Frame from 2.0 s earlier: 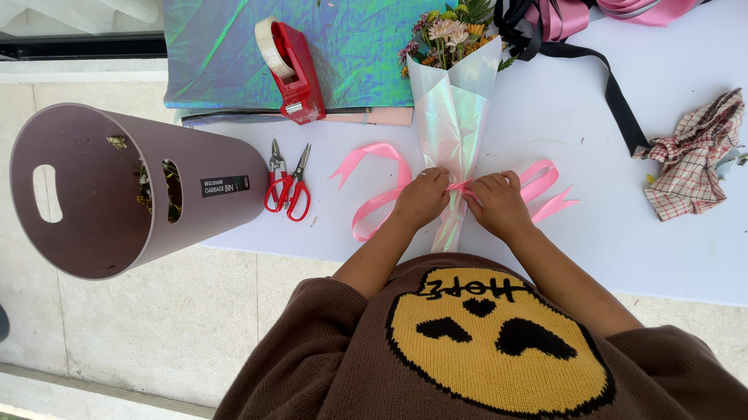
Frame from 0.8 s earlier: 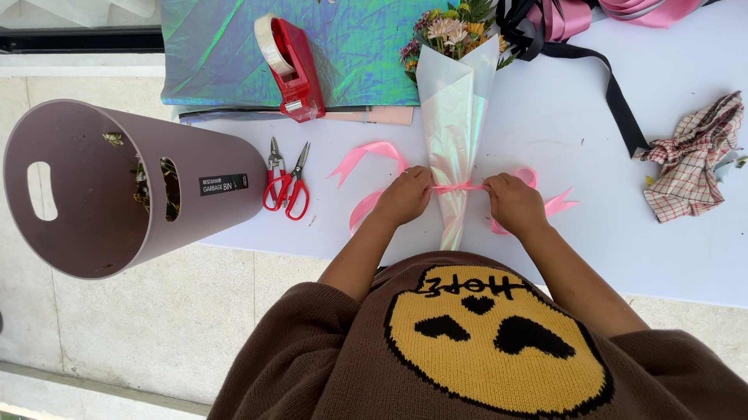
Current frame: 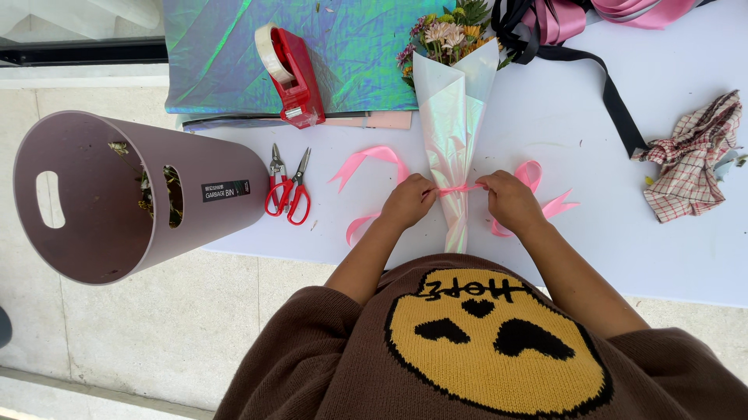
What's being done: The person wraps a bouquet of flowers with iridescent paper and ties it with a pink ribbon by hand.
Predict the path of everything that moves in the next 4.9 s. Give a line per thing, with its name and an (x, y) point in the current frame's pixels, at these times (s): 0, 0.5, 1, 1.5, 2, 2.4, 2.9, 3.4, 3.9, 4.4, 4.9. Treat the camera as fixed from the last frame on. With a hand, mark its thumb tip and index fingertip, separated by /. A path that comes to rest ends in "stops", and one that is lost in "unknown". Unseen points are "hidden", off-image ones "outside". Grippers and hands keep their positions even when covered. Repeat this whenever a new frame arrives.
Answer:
flower bouquet in iridescent wrap: (451, 120) (449, 120) (459, 114) (434, 85) (443, 75) (441, 72) (450, 62) (522, 29) (541, 11) (535, 18) (494, 34)
pink ribbon with notched ends: (456, 189) (456, 190) (456, 187) (467, 173) (466, 184) (468, 184) (469, 179) (492, 144) (494, 125) (488, 145) (475, 164)
left hand: (434, 191)/(435, 192) (444, 187)/(431, 190) (447, 192)/(441, 189) (451, 180)/(449, 166) (459, 189)/(461, 173) (455, 185)/(456, 172) (457, 183)/(457, 168) (484, 255)/(453, 220) (497, 270)/(479, 256) (454, 212)/(441, 208) (461, 142)/(471, 94)
right hand: (490, 187)/(480, 185) (477, 186)/(475, 187) (474, 176)/(471, 177) (487, 145)/(494, 154) (488, 151)/(493, 158) (466, 201)/(464, 160) (470, 191)/(474, 152) (493, 159)/(508, 122) (498, 146)/(518, 110) (497, 157)/(516, 122) (481, 170)/(493, 136)

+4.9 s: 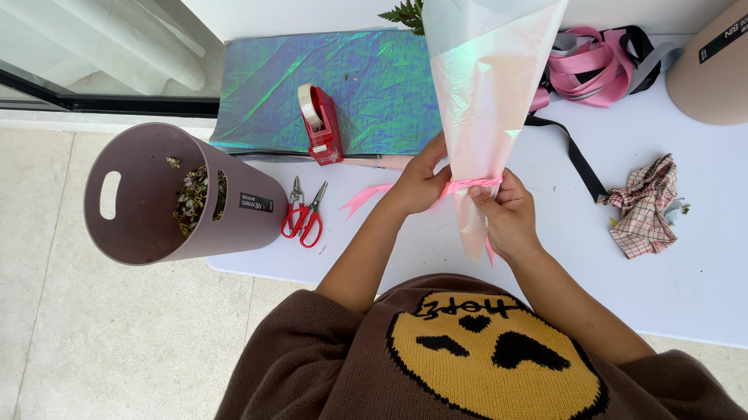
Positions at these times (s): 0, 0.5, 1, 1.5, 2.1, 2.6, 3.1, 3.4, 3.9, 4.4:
flower bouquet in iridescent wrap: (483, 91) (496, 86) (472, 105) (471, 105) (464, 102) (469, 98) (486, 94) (486, 87) (485, 88) (498, 87)
left hand: (459, 164)/(467, 128) (447, 189)/(441, 198) (427, 216)/(425, 223) (431, 192)/(430, 191) (485, 210)/(469, 222) (424, 176)/(424, 168) (446, 182)/(446, 195) (476, 194)/(479, 192) (480, 193)/(481, 193) (445, 187)/(446, 170)
right hand: (475, 191)/(484, 166) (493, 183)/(502, 158) (488, 191)/(495, 165) (487, 190)/(495, 165) (470, 196)/(478, 172) (475, 190)/(485, 164) (485, 190)/(496, 165) (472, 190)/(484, 165) (484, 185)/(480, 159) (487, 178)/(487, 158)

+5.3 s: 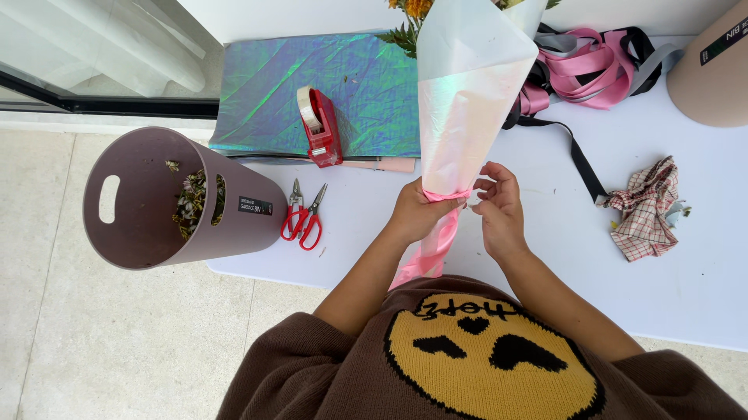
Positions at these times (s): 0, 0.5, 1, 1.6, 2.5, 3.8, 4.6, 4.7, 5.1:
flower bouquet in iridescent wrap: (462, 107) (454, 96) (463, 87) (497, 87) (466, 143) (458, 167) stops
pink ribbon with notched ends: (445, 196) (444, 181) (465, 178) (482, 182) (463, 205) (452, 218) (460, 228) stops
left hand: (466, 206)/(457, 181) (459, 186)/(451, 166) (473, 180)/(467, 164) (471, 192)/(451, 166) (437, 206)/(440, 206) (381, 209)/(373, 215) (446, 236)/(445, 226) (453, 239)/(450, 225) (450, 241)/(448, 239)
right hand: (474, 208)/(486, 168) (493, 184)/(481, 179) (455, 192)/(488, 174) (466, 196)/(451, 181) (457, 220)/(453, 212) (514, 211)/(519, 203) (471, 240)/(475, 242) (472, 238)/(474, 239) (465, 246)/(472, 243)

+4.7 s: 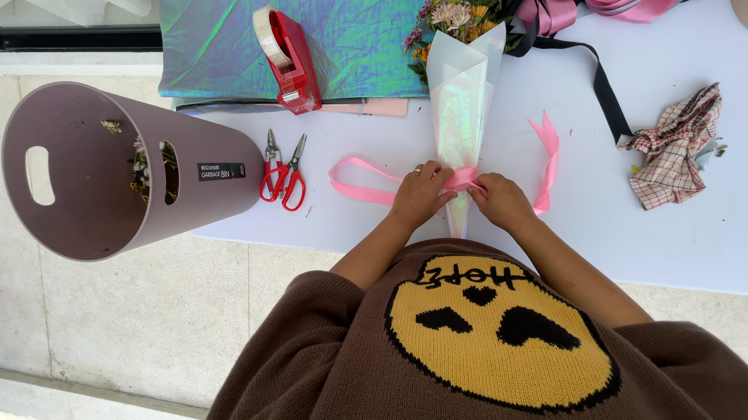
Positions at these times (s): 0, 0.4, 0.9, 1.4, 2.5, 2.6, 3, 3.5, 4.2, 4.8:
left hand: (451, 191)/(448, 175) (448, 193)/(445, 192) (453, 188)/(452, 175) (457, 189)/(459, 174) (439, 177)/(439, 176) (438, 176)/(437, 176) (446, 174)/(443, 175) (449, 179)/(454, 167) (440, 171)/(441, 172) (451, 175)/(454, 171)
right hand: (473, 190)/(475, 190) (465, 201)/(473, 195) (476, 192)/(479, 185) (479, 181)/(476, 181) (492, 175)/(489, 175) (496, 168)/(495, 167) (489, 165)/(488, 168) (488, 153)/(488, 154) (480, 165)/(479, 164) (479, 168)/(473, 168)

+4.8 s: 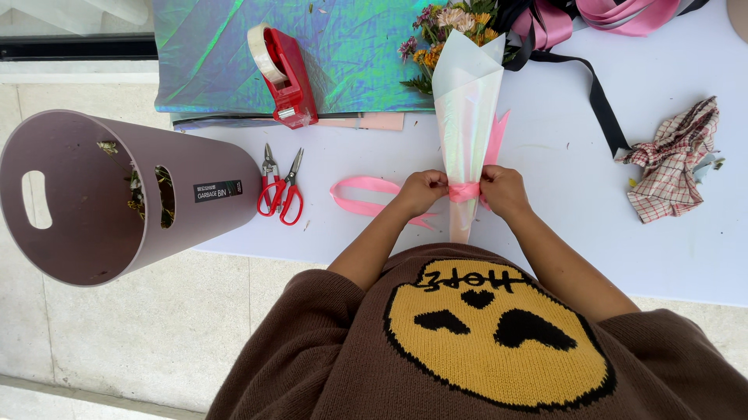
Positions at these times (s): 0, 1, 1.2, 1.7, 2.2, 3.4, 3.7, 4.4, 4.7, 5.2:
flower bouquet in iridescent wrap: (464, 115) (457, 113) (456, 114) (451, 114) (458, 116) (452, 126) stops
pink ribbon with notched ends: (464, 190) (460, 190) (459, 191) (457, 191) (459, 189) (432, 195) (427, 198) (449, 187) stops
left hand: (449, 189)/(453, 185) (450, 192)/(452, 172) (450, 193)/(454, 175) (453, 199)/(458, 186) (433, 188)/(429, 190) (430, 245)/(429, 241) (434, 253)/(434, 249) (441, 182)/(418, 158) (367, 176)/(370, 178) (438, 196)/(439, 175)
right hand: (478, 181)/(472, 181) (464, 179)/(458, 169) (464, 179)/(457, 170) (464, 179)/(458, 174) (484, 188)/(490, 186) (413, 146)/(423, 152) (407, 165)/(404, 163) (449, 182)/(457, 202) (455, 168)/(458, 192) (449, 180)/(453, 191)

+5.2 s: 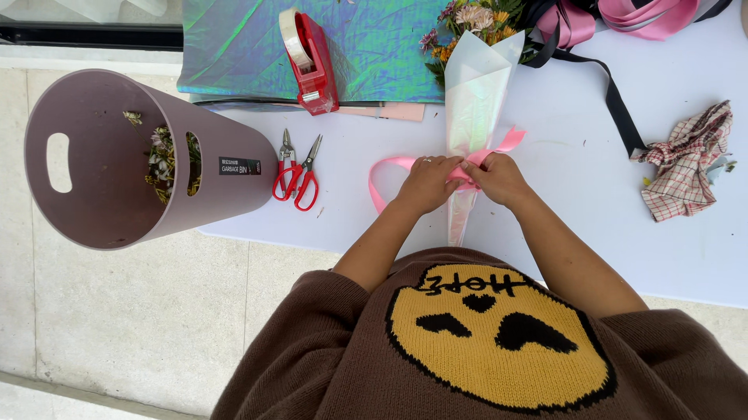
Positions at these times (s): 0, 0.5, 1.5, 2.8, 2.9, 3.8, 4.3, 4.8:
pink ribbon with notched ends: (464, 170) (468, 178) (478, 185) (471, 184) (465, 183) (475, 176) (471, 181) (472, 183)
left hand: (458, 180)/(459, 161) (466, 174)/(459, 179) (467, 179)/(461, 180) (458, 189)/(445, 199) (451, 189)/(440, 202) (488, 143)/(491, 117) (461, 180)/(460, 178) (464, 182)/(461, 182)
right hand: (468, 167)/(471, 179) (471, 187)/(466, 170) (528, 171)/(524, 193) (495, 182)/(484, 191) (486, 178)/(476, 183) (474, 174)/(472, 182) (474, 175)/(478, 189) (469, 195)/(483, 184)

